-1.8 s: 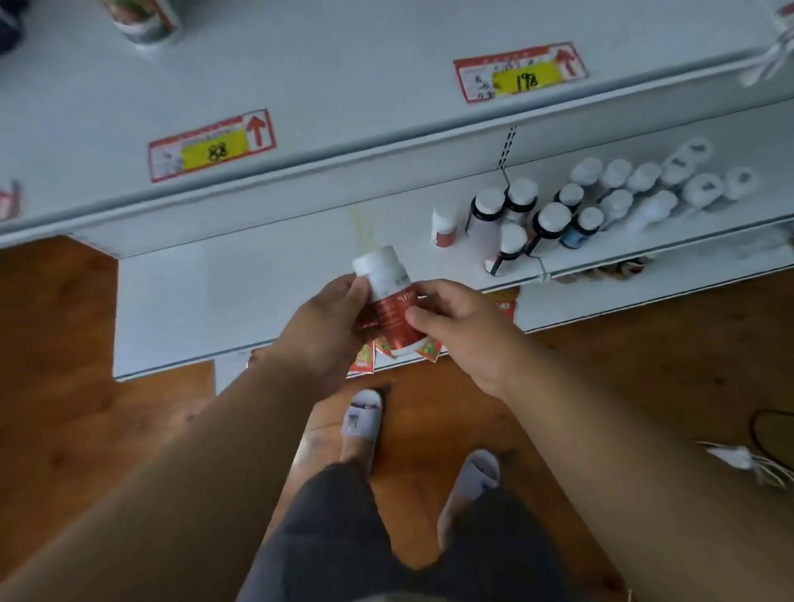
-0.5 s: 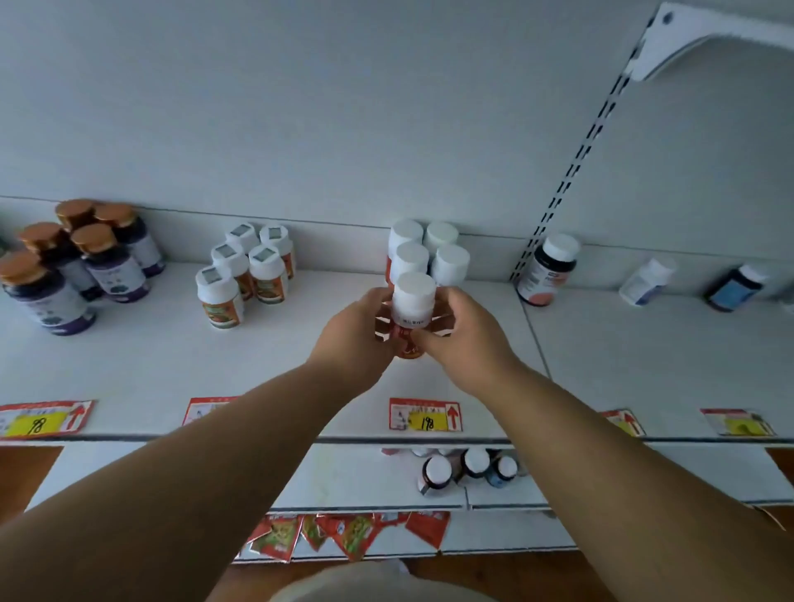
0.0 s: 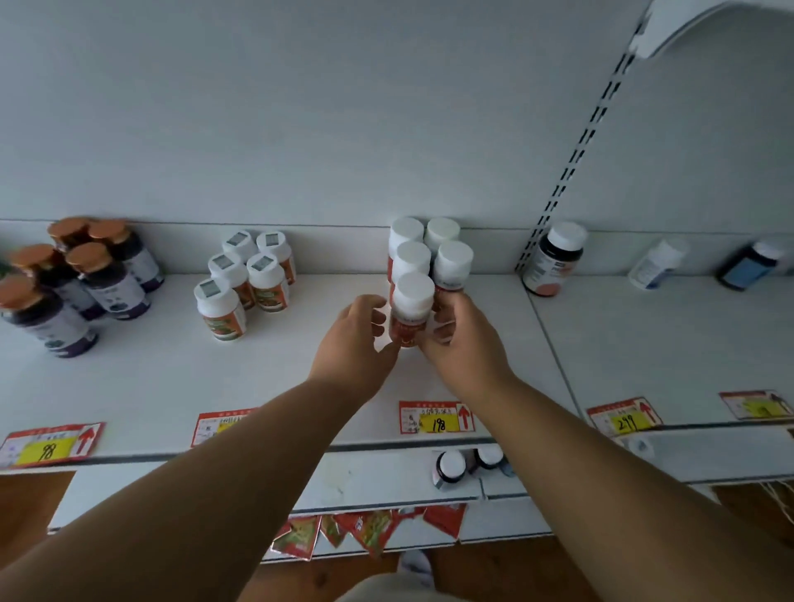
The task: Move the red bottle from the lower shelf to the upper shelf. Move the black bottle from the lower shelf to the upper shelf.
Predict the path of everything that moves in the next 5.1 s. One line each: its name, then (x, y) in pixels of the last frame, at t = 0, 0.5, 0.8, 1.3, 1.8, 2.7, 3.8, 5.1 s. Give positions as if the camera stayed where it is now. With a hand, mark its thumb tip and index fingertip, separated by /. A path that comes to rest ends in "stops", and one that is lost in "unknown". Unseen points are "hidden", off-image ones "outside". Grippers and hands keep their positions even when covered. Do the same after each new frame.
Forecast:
red bottle with white cap: (398, 444) (398, 444) (398, 444) (398, 444) (397, 455) outside (466, 306) (452, 312)
left hand: (399, 341)/(381, 301) (344, 487)/(349, 429) (356, 540)/(360, 491) (386, 469)/(380, 444) (397, 449)/(394, 445) (488, 594)/(523, 566) (449, 355)/(451, 333) (446, 533)/(461, 502)
right hand: (408, 330)/(427, 302) (371, 449)/(400, 409) (378, 515)/(400, 483) (404, 481)/(412, 460) (412, 470)/(416, 454) outside/(536, 574) (460, 324)/(470, 292) (477, 525)/(494, 499)

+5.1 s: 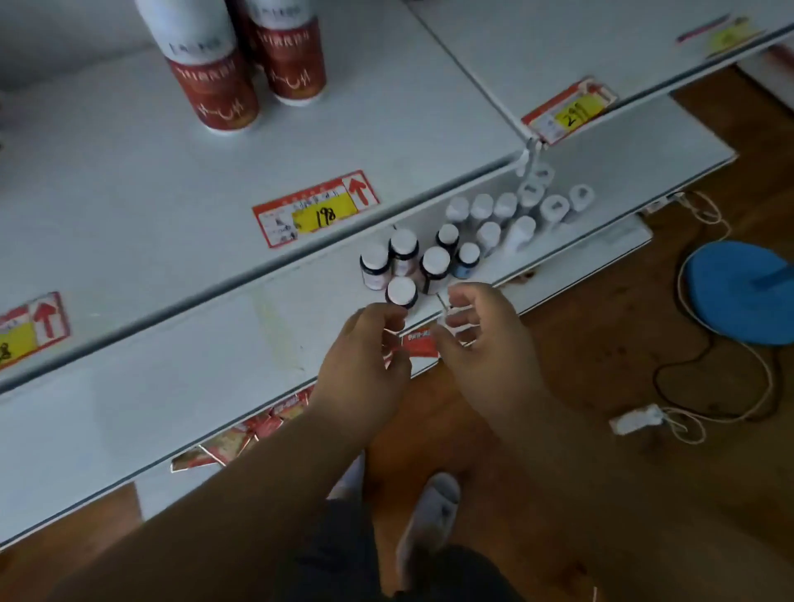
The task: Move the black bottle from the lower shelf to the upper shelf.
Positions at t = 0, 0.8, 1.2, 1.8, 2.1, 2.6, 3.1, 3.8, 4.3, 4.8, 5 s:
black bottle with pink label and white cap: (401, 295) (409, 317) (415, 387) (277, 304) (462, 125) outside outside outside stops
left hand: (401, 347)/(407, 309) (394, 320)/(396, 307) (372, 389)/(405, 383) (100, 379)/(206, 312) (416, 102)/(419, 102) outside outside outside (531, 27)/outside (468, 302)/(460, 266) (415, 308)/(403, 286)
right hand: (433, 324)/(444, 288) (415, 319)/(423, 315) (430, 428)/(439, 382) (299, 395)/(282, 268) (570, 110)/(529, 0) outside outside outside outside (483, 273)/(484, 234) (429, 292)/(428, 266)

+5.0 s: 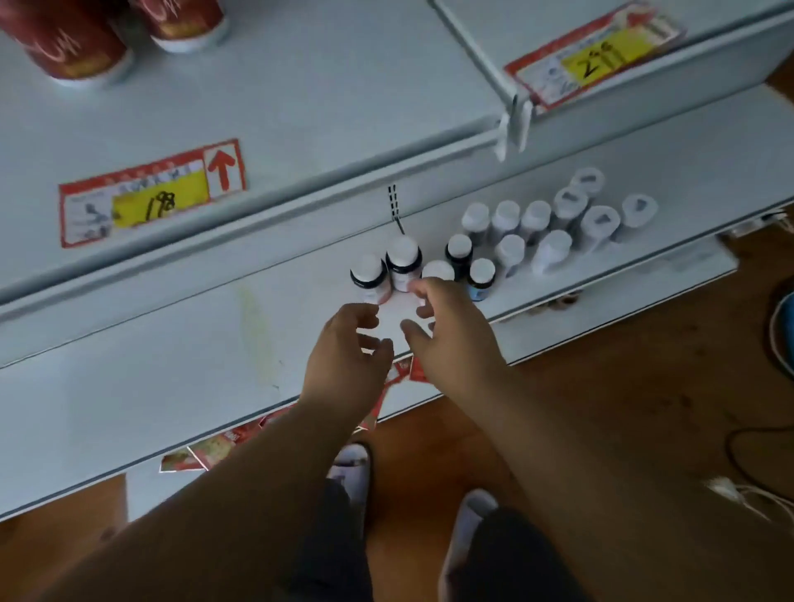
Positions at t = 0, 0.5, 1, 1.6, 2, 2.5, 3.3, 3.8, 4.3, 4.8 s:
black bottle with pink label and white cap: (370, 278) (369, 275) (341, 350) (294, 340) outside outside outside stops
black bottle with pink label and white cap: (403, 262) (403, 262) (403, 262) (403, 262) (403, 262) (403, 262) (403, 262) (403, 262) (403, 262) (393, 274)
left hand: (386, 337)/(375, 307) (380, 294)/(353, 263) (332, 359)/(342, 351) (59, 415)/(249, 372) outside outside (459, 61)/outside (428, 386)/(413, 324) (396, 295)/(374, 268) (406, 279)/(383, 262)
right hand: (404, 319)/(407, 285) (388, 313)/(385, 289) (369, 342)/(360, 326) (239, 422)/(282, 296) unknown

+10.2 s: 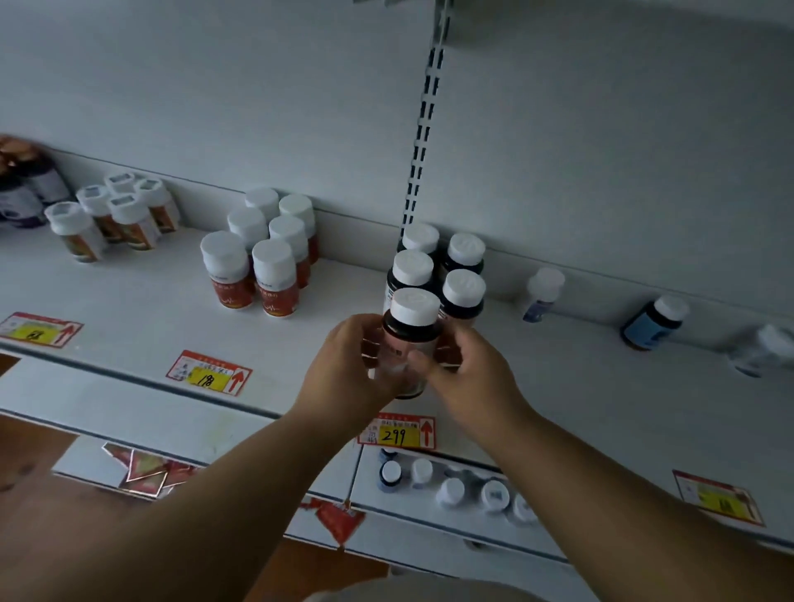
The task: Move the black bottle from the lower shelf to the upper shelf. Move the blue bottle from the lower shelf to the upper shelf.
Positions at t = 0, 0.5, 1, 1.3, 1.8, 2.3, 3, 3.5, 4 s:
black bottle with pink label and white cap: (408, 343) (393, 333) stops
small dark bottle with blue label and white cap: (391, 475) (391, 475) (391, 475) (391, 475) (391, 475) (377, 493) (396, 511) (540, 432) (731, 394)
left hand: (417, 376)/(391, 324) (387, 359)/(371, 319) (342, 422)/(339, 383) (353, 536)/(356, 505) (363, 514)/(368, 495) (370, 485)/(373, 478) (361, 502)/(390, 484) (501, 422)/(524, 410) (705, 390)/(716, 357)
right hand: (408, 351)/(419, 323) (398, 351)/(410, 323) (382, 410)/(406, 387) (379, 512)/(396, 487) (385, 507)/(398, 492) (381, 504)/(392, 495) (405, 540)/(421, 517) (552, 456)/(568, 440) (723, 408)/(747, 375)

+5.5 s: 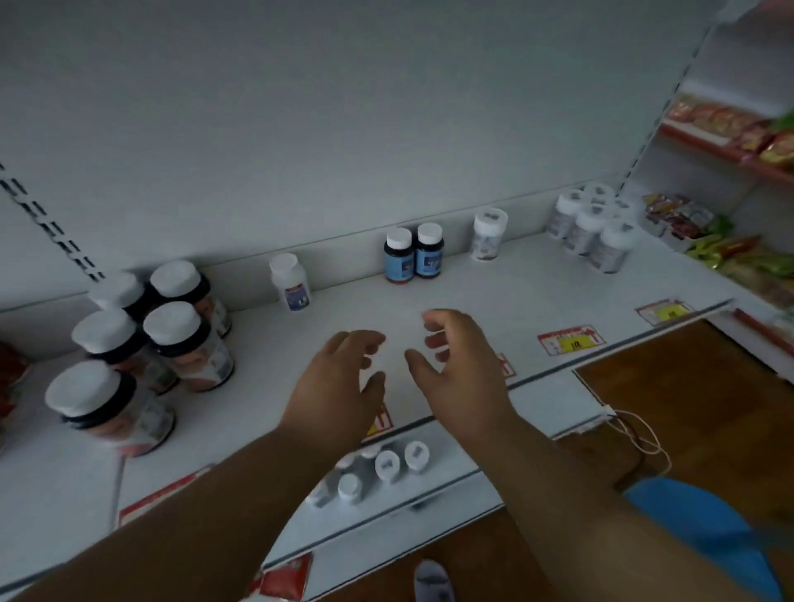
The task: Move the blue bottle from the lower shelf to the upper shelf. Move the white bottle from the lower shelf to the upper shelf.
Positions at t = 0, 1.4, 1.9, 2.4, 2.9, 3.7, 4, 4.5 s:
small dark bottle with blue label and white cap: hidden (278, 502) outside (443, 416) (423, 304) (414, 277) stops
left hand: (381, 370)/(388, 332) (279, 504)/(271, 490) (297, 595)/(334, 601) (420, 425)/(421, 403) (414, 322)/(405, 301) (403, 317)/(389, 293) (314, 427)/(297, 389) outside/(233, 571)
right hand: (407, 351)/(421, 315) (285, 532)/(301, 505) outside (464, 443)/(460, 412) (423, 313)/(429, 281) (424, 302)/(430, 271) (330, 401)/(330, 351) (279, 598)/(269, 560)

